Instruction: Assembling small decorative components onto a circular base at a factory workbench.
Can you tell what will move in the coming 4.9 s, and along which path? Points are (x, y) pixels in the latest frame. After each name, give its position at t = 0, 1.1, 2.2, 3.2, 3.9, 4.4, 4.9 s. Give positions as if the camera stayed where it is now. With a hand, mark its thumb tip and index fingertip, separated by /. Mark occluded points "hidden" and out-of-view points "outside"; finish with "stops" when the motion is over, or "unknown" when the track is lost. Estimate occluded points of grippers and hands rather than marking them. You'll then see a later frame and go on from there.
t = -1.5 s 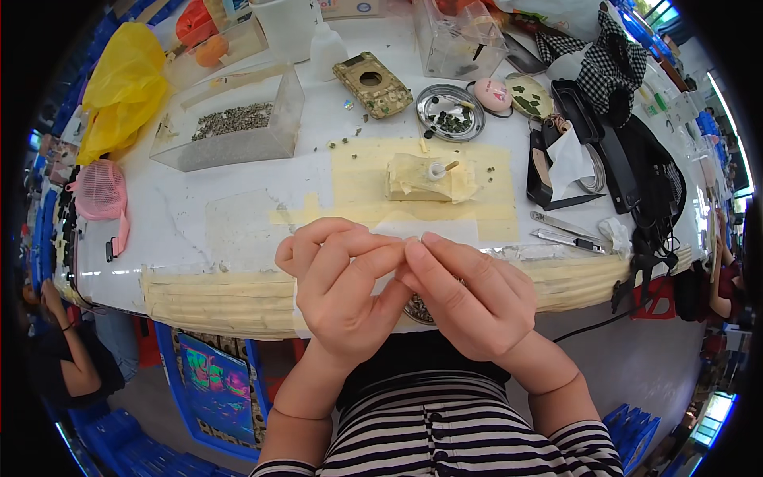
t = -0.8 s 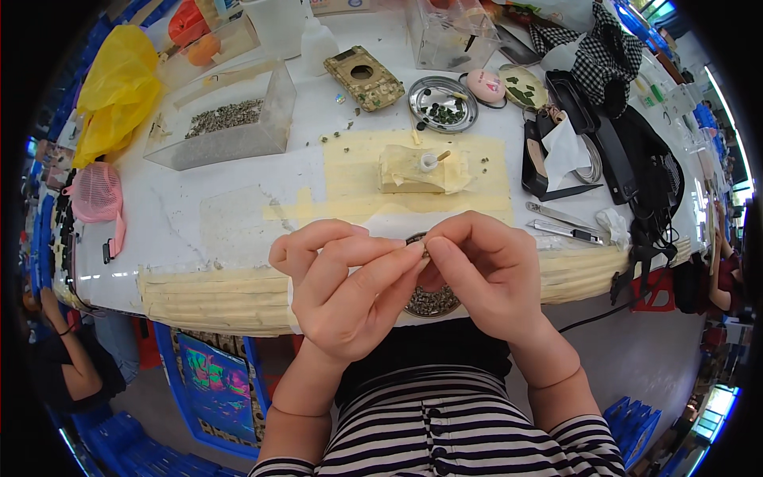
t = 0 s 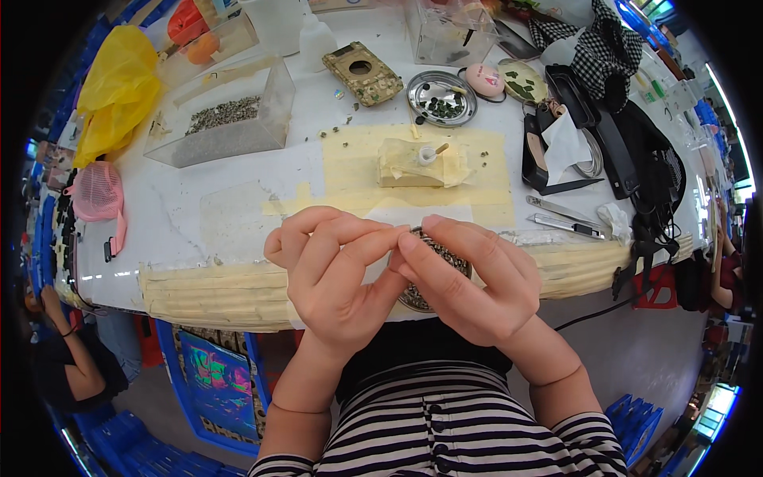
left hand: (407, 249)/(399, 233) (403, 259)/(407, 250) (404, 254)/(398, 237) (402, 252)/(398, 233) (397, 258)/(401, 250) (403, 254)/(400, 241) (408, 265)/(412, 252)
right hand: (419, 258)/(417, 237) (430, 243)/(426, 236) (416, 263)/(412, 239) (414, 265)/(411, 240) (427, 263)/(420, 243) (416, 258)/(423, 232) (433, 248)/(420, 254)

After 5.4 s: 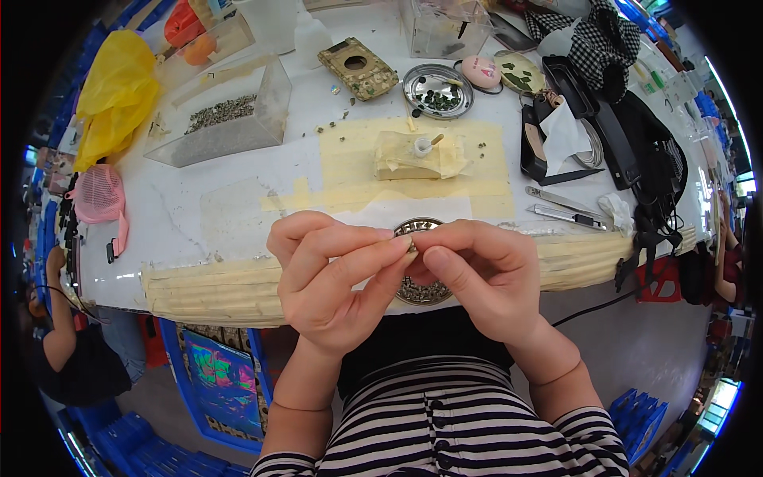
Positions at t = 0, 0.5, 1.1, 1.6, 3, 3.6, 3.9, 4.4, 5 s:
right hand: (427, 262)/(410, 238) (420, 261)/(423, 235) (418, 265)/(411, 239) (409, 268)/(419, 240) (426, 251)/(416, 240) (425, 243)/(417, 242) (427, 249)/(421, 240) (420, 241)/(429, 230) (415, 246)/(422, 233)

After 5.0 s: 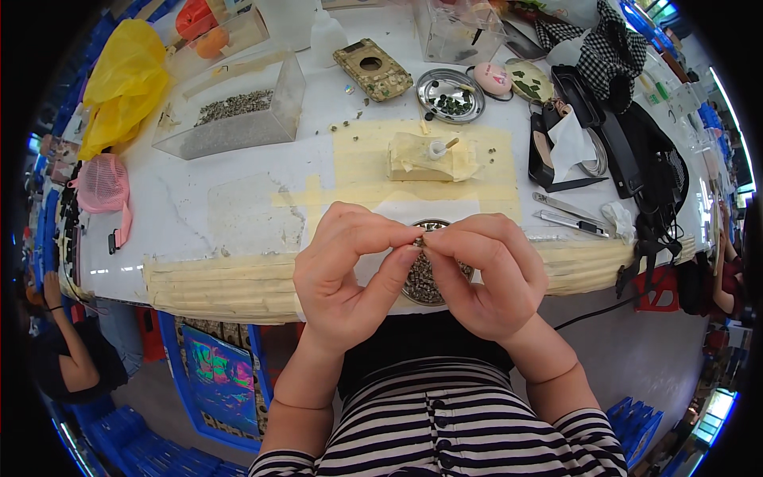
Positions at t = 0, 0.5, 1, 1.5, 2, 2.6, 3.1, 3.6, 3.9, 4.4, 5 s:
small camouflage model part: (421, 241) (425, 244) (428, 248) (424, 248) (423, 250) (435, 243) (421, 241) (425, 242) (426, 242) (427, 238) (431, 259)
left hand: (411, 251)/(412, 233) (414, 250)/(415, 233) (416, 256)/(419, 236) (420, 257)/(418, 235) (415, 254)/(412, 249) (415, 246)/(422, 230) (415, 246)/(413, 235) (411, 243)/(412, 236) (410, 245)/(413, 235) (410, 245)/(412, 231) (416, 268)/(422, 253)
right hand: (427, 246)/(435, 234) (426, 245)/(438, 236) (429, 250)/(444, 240) (426, 253)/(440, 243) (433, 253)/(427, 238) (443, 248)/(436, 241) (433, 251)/(431, 234) (434, 249)/(428, 234) (433, 249)/(427, 234) (437, 243)/(439, 226) (491, 224)/(492, 211)

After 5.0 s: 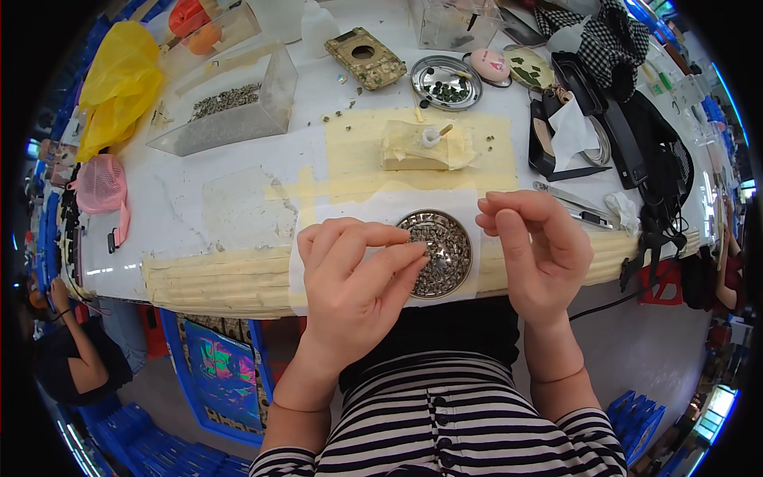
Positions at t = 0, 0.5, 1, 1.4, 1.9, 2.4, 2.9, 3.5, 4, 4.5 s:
small camouflage model part: (427, 252) (312, 242) hidden hidden hidden hidden hidden hidden hidden hidden
small camouflage model part: hidden hidden hidden (308, 237) (405, 256) (414, 256) (410, 239) (412, 234) (405, 231) hidden
left hand: (411, 261)/(416, 246) (315, 256)/(306, 246) (306, 248)/(301, 234) (306, 248)/(296, 222) (400, 263)/(324, 185) (406, 266)/(405, 247) (395, 251)/(393, 239) (397, 241)/(396, 227) (394, 241)/(390, 228) unknown
right hand: (489, 215)/(490, 201) (501, 227)/(497, 216) (485, 234)/(482, 223) (463, 245)/(460, 233) (413, 260)/(410, 255) (424, 253)/(415, 255) (432, 247)/(428, 232) (429, 250)/(418, 225) (473, 181)/(474, 154) (462, 141)/(472, 131)

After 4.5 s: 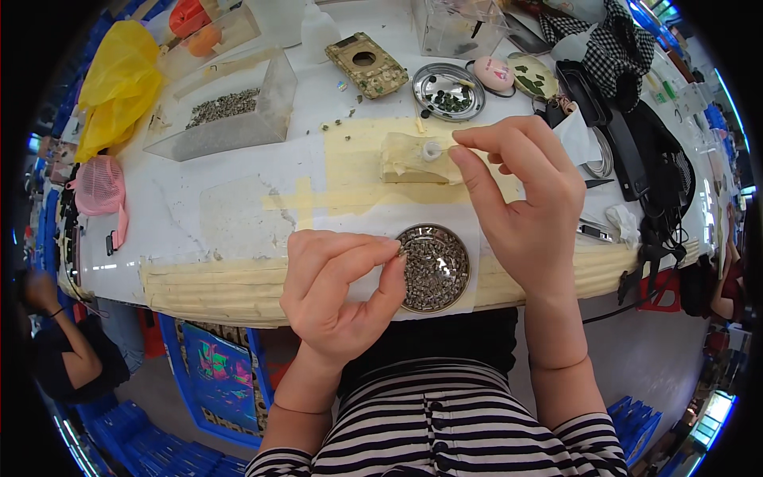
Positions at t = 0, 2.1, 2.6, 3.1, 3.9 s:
thin wooden glue applicator: (449, 147) (447, 233) stops
right hand: (462, 156)/(472, 146) (465, 225)/(457, 218) (471, 228)/(459, 219) (474, 225)/(459, 219) (478, 222)/(467, 217)

